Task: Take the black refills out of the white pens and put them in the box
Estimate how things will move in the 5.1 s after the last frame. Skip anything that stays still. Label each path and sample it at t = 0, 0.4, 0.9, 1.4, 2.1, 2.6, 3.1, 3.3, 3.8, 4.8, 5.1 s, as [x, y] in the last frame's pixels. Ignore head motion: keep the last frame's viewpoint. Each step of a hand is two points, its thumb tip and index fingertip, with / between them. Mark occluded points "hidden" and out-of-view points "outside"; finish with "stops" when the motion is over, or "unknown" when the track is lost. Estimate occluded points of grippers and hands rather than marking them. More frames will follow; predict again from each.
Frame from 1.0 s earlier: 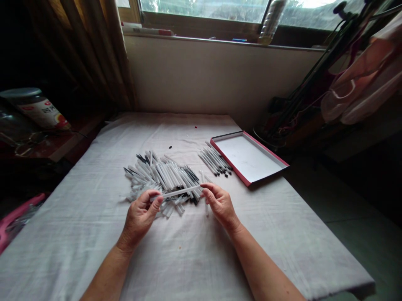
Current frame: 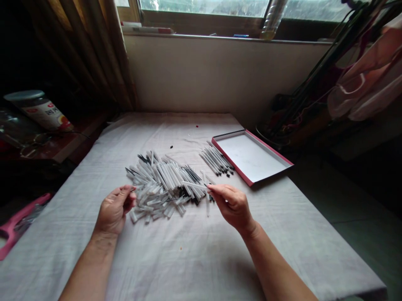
white pen barrel: [197, 186] [182, 168] hidden hidden hidden hidden hidden hidden hidden hidden hidden
small black pen tip: hidden hidden hidden hidden [207, 194] [210, 190] [210, 190] [209, 191] [208, 192] [210, 191] [216, 188]
left hand: [142, 186]/[142, 191] [156, 193]/[157, 188] [160, 195]/[163, 190] [163, 197]/[166, 193] [167, 199]/[167, 187] [172, 204]/[173, 201] [167, 199]/[166, 199] [168, 198]/[165, 194] [169, 200]/[165, 194] [171, 202]/[170, 203] [164, 198]/[166, 206]
right hand: [208, 194]/[200, 190] [188, 177]/[185, 172] [194, 170]/[193, 168] [216, 174]/[217, 174] [209, 195]/[204, 197] [211, 191]/[206, 191] [211, 190]/[207, 193] [210, 191]/[206, 193] [209, 191]/[207, 195] [211, 191]/[207, 190] [217, 190]/[214, 187]

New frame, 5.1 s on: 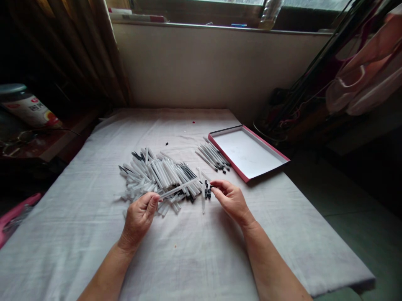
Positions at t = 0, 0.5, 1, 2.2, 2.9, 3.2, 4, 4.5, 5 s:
white pen barrel: [177, 189] [181, 194] [180, 194] [187, 198] [197, 176] [190, 178] hidden hidden hidden
left hand: [157, 198]/[160, 205] [163, 200]/[161, 209] [158, 199]/[158, 203] [169, 205]/[169, 201] [142, 187]/[143, 185] [147, 189]/[146, 179] [145, 191]/[149, 182] [163, 200]/[163, 193] [164, 203]/[163, 195]
right hand: [212, 189]/[209, 185] [215, 193]/[211, 191] [212, 187]/[210, 189] [204, 188]/[202, 204] [214, 182]/[210, 179] [201, 186]/[199, 183] [218, 169]/[218, 170] [203, 188]/[203, 192] [204, 189]/[204, 190]

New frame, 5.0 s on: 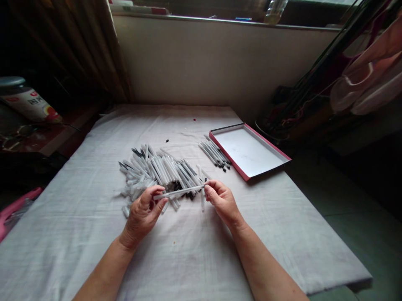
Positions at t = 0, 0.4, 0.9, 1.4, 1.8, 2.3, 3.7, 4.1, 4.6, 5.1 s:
white pen barrel: [182, 191] [180, 190] [180, 191] [183, 193] [182, 191] [180, 190] [167, 185] [180, 192] [186, 204] [202, 174]
small black pen tip: [205, 185] [205, 185] [205, 186] [205, 186] [207, 184] [217, 185] hidden hidden hidden hidden
left hand: [164, 199]/[163, 191] [163, 198]/[161, 191] [163, 198]/[160, 191] [165, 198]/[165, 200] [170, 200]/[167, 195] [165, 197]/[166, 211] [157, 194]/[153, 197] [166, 200]/[164, 199] [170, 210]/[159, 222] [150, 188]/[150, 183]
right hand: [204, 186]/[204, 187] [203, 186]/[203, 188] [203, 186]/[204, 188] [204, 188]/[204, 187] [206, 186]/[207, 187] [219, 186]/[218, 186] [205, 184]/[203, 182] [203, 188]/[198, 192] [198, 196]/[202, 209] [215, 179]/[214, 180]

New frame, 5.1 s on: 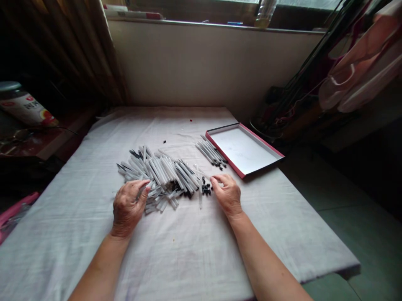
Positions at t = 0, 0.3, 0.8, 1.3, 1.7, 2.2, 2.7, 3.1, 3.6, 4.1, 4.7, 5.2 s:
white pen barrel: hidden hidden hidden [208, 150] [179, 190] [182, 192] [182, 191] [180, 191] [179, 192] [177, 187] [180, 192] [158, 179]
small black pen tip: hidden hidden hidden hidden [201, 188] [202, 184] [202, 184] [202, 185] [202, 185] [214, 177] hidden hidden
left hand: [149, 187]/[149, 183] [151, 188]/[152, 181] [146, 188]/[148, 182] [148, 189]/[151, 183] [164, 197]/[163, 188] [164, 199]/[167, 201] [164, 197]/[164, 195] [161, 196]/[163, 193] [165, 198]/[163, 190] [160, 193]/[161, 207] [164, 197]/[164, 209] [144, 188]/[147, 193]
right hand: [212, 177]/[211, 179] [210, 180]/[208, 181] [215, 160]/[216, 158] [216, 159]/[215, 161] [199, 186]/[200, 187] [202, 185]/[201, 183] [202, 185]/[202, 182] [201, 184]/[201, 184] [201, 185]/[201, 184] [214, 180]/[213, 176] [206, 184]/[201, 182] [225, 172]/[225, 171]

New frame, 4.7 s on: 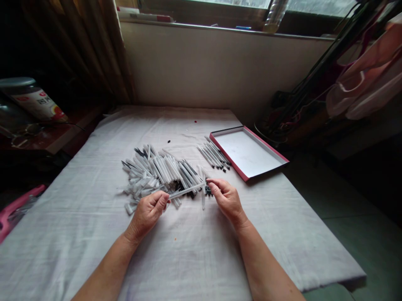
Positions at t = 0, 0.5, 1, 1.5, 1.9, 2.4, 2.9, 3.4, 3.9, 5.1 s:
white pen barrel: [183, 191] [162, 178] [175, 183] [182, 196] [213, 174] [181, 166] hidden hidden hidden hidden
white pen barrel: hidden hidden hidden hidden hidden hidden hidden [207, 155] [180, 192] [180, 189]
left hand: [168, 195]/[167, 207] [149, 186]/[150, 191] [159, 191]/[159, 195] [171, 199]/[170, 200] [138, 182]/[141, 197] [149, 184]/[149, 178] [148, 185]/[151, 179] [149, 186]/[153, 182] [162, 193]/[160, 179] [166, 196]/[164, 192]
right hand: [209, 185]/[205, 183] [229, 174]/[228, 173] [201, 186]/[199, 182] [198, 188]/[197, 194] [223, 177]/[219, 177] [187, 172]/[185, 170] [212, 166]/[211, 165] [214, 164]/[214, 166] [200, 185]/[199, 187] [204, 183]/[202, 183]

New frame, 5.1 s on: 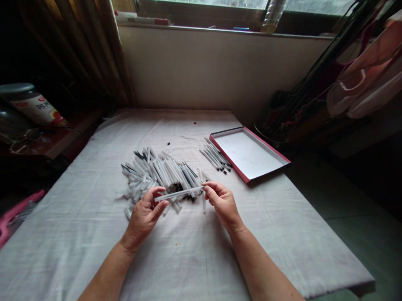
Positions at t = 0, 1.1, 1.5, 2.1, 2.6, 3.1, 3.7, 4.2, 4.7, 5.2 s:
white pen barrel: [180, 193] [182, 194] [178, 193] [181, 194] [168, 188] [168, 186] [183, 200] [192, 172] hidden hidden
black pen refill: hidden hidden hidden hidden [201, 180] [193, 182] hidden hidden hidden hidden
small black pen tip: [204, 186] [203, 187] [212, 181] hidden hidden hidden hidden hidden hidden hidden
left hand: [166, 200]/[164, 196] [166, 200]/[165, 196] [164, 200]/[165, 203] [166, 201]/[167, 201] [156, 195]/[155, 194] [156, 194]/[155, 193] [173, 206]/[169, 210] [157, 190]/[157, 187] [161, 194]/[161, 186] [159, 193]/[161, 188]
right hand: [204, 187]/[202, 186] [203, 189]/[201, 187] [213, 183]/[210, 181] [212, 187]/[207, 185] [223, 178]/[221, 179] [203, 189]/[198, 187] [199, 192]/[198, 205] [203, 180]/[200, 177] [210, 172]/[208, 169] [216, 169]/[219, 170]

